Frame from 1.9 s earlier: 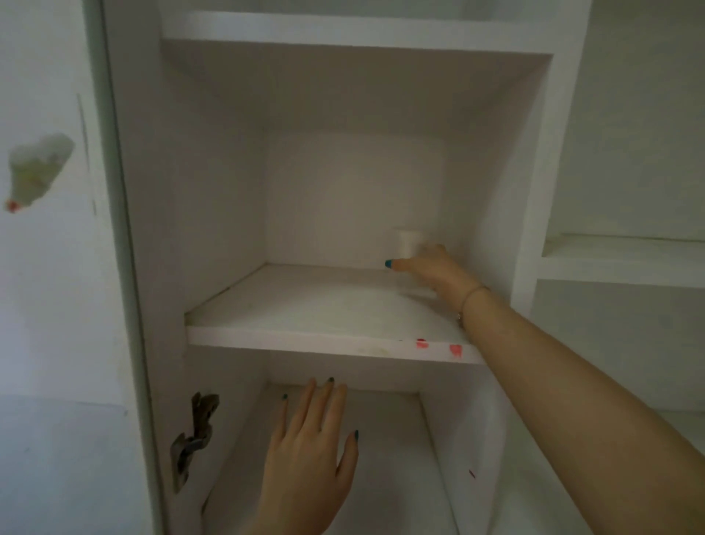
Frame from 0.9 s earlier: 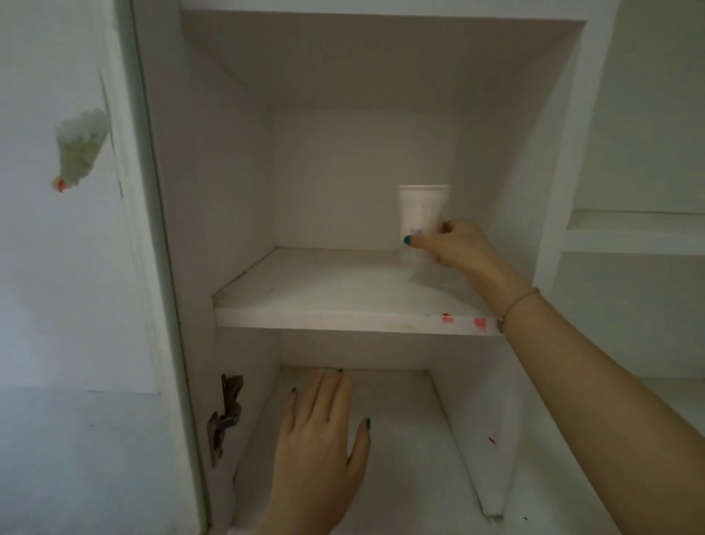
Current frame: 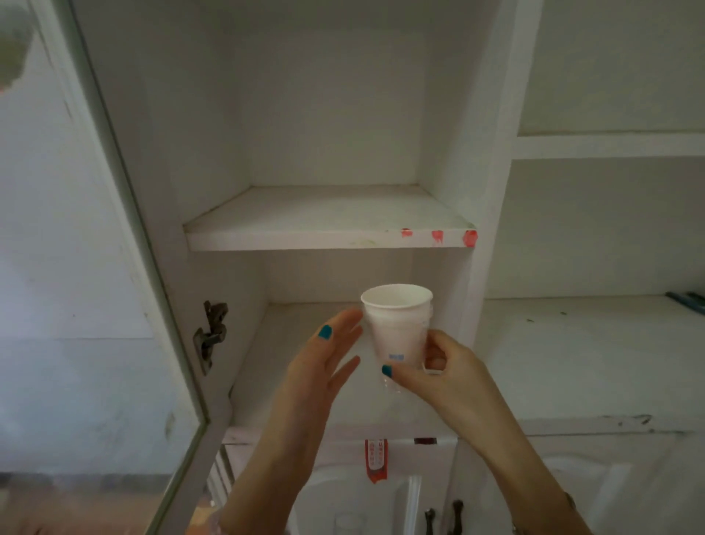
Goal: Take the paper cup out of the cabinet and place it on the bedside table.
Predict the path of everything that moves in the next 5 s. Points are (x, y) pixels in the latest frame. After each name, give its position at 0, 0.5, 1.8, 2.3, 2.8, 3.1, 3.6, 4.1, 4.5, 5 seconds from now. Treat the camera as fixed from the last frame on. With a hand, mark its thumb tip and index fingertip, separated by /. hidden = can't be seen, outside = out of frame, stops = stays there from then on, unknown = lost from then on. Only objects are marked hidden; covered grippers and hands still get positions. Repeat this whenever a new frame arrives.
white paper cup: (398, 328) (369, 400) hidden hidden hidden hidden hidden hidden hidden hidden
left hand: (326, 338)/(355, 311) (309, 416)/(336, 386) unknown
right hand: (383, 364)/(399, 332) (353, 438)/(374, 402) unknown

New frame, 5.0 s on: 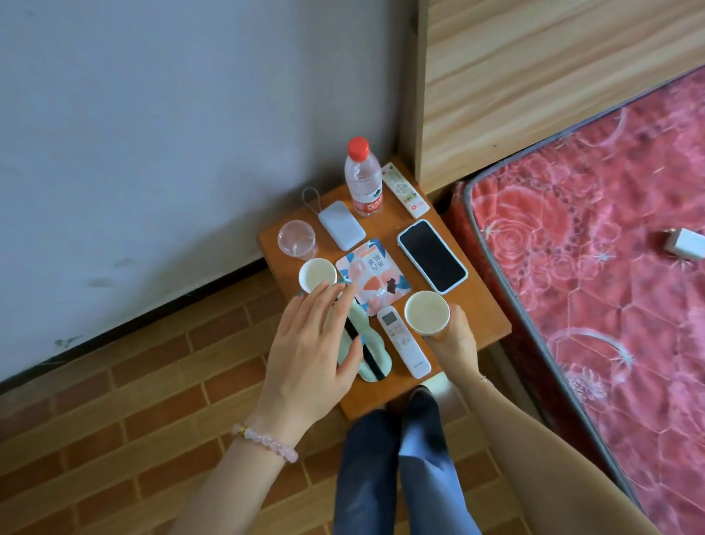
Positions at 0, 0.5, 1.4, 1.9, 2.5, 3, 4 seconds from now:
white paper cup: (426, 314) (435, 326) (441, 350) (441, 350) hidden hidden hidden
left hand: (359, 335)/(350, 285) (384, 357)/(378, 307) (459, 429)/(440, 341) outside unknown
right hand: (413, 328)/(437, 305) (415, 338)/(443, 313) (665, 425)/outside unknown

